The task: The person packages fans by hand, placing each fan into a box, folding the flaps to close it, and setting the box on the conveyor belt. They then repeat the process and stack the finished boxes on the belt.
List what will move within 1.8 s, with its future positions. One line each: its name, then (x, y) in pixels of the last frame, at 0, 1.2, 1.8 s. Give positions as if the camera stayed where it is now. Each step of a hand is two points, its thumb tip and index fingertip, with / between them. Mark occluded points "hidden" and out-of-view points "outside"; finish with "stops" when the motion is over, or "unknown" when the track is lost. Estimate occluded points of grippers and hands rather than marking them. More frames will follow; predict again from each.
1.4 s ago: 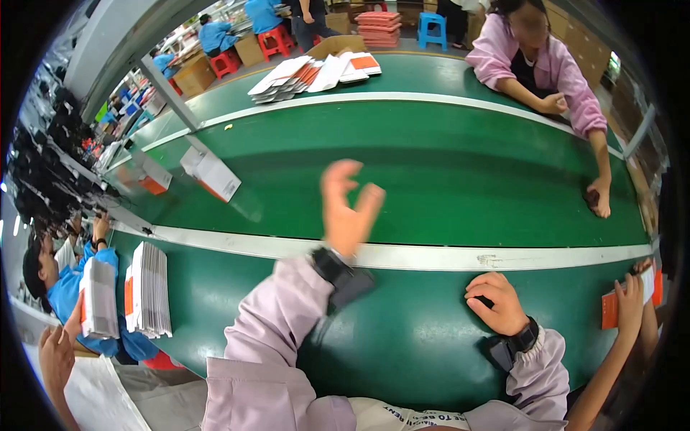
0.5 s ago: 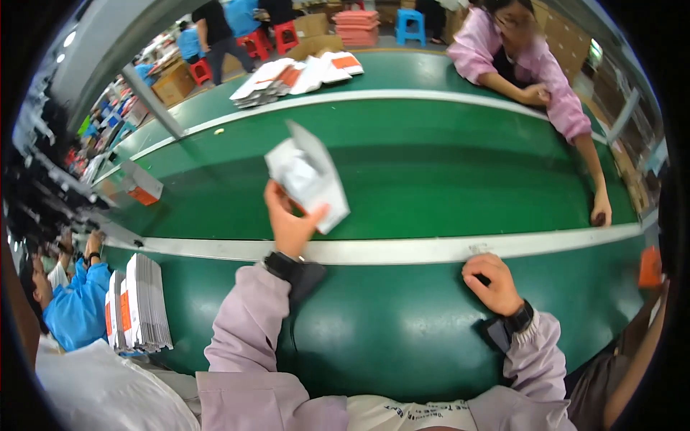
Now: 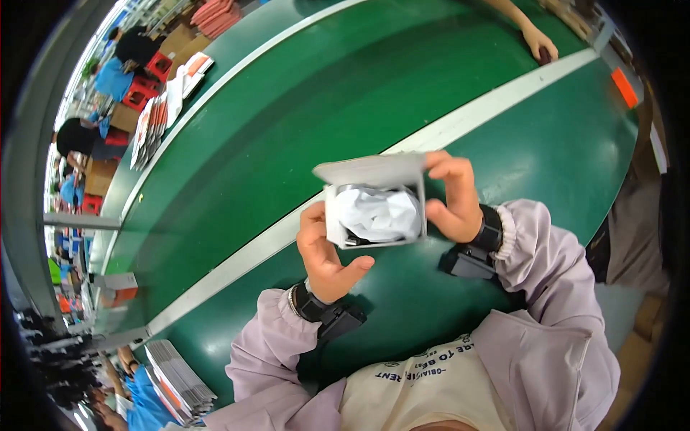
white and orange fan box: (374, 208) (401, 216) (397, 222)
left hand: (379, 266)/(324, 210) (390, 274)/(352, 242) (380, 265)/(379, 260)
right hand: (413, 225)/(429, 182) (416, 261)/(432, 212) (416, 262)/(416, 240)

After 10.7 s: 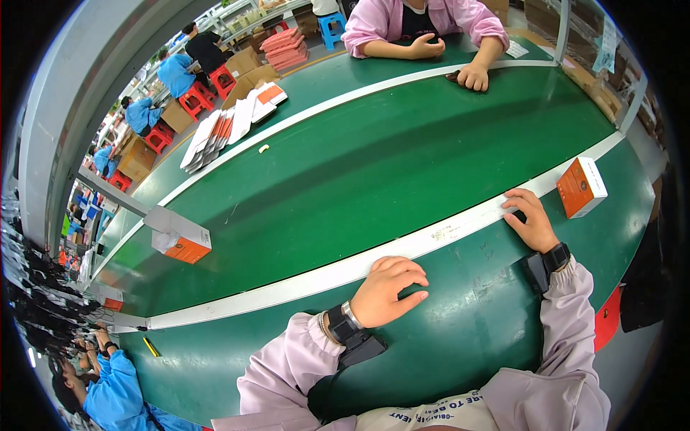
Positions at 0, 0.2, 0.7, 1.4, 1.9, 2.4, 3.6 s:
white and orange fan box: (181, 238) (181, 238) (182, 240) (251, 217) (396, 270) (411, 285) (423, 270)
left hand: (422, 295)/(424, 285) (421, 294)/(424, 281) (212, 235)/(181, 256) (295, 233)/(250, 215) (404, 267)/(366, 224) (418, 277)/(409, 263) (407, 307)/(398, 293)

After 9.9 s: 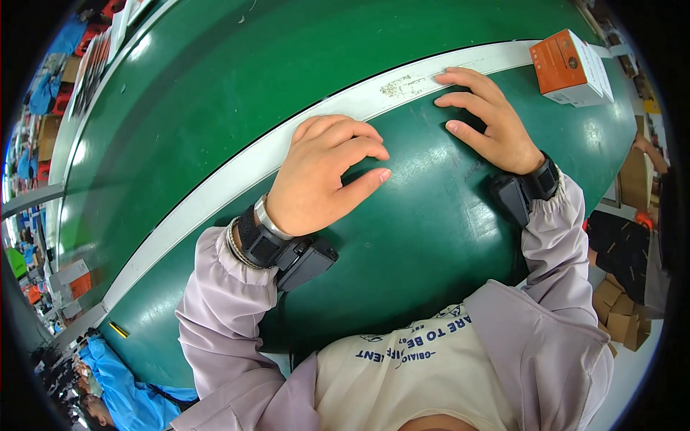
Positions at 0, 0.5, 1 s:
left hand: (378, 174)/(377, 161) (387, 177)/(386, 163) (402, 172)/(396, 161)

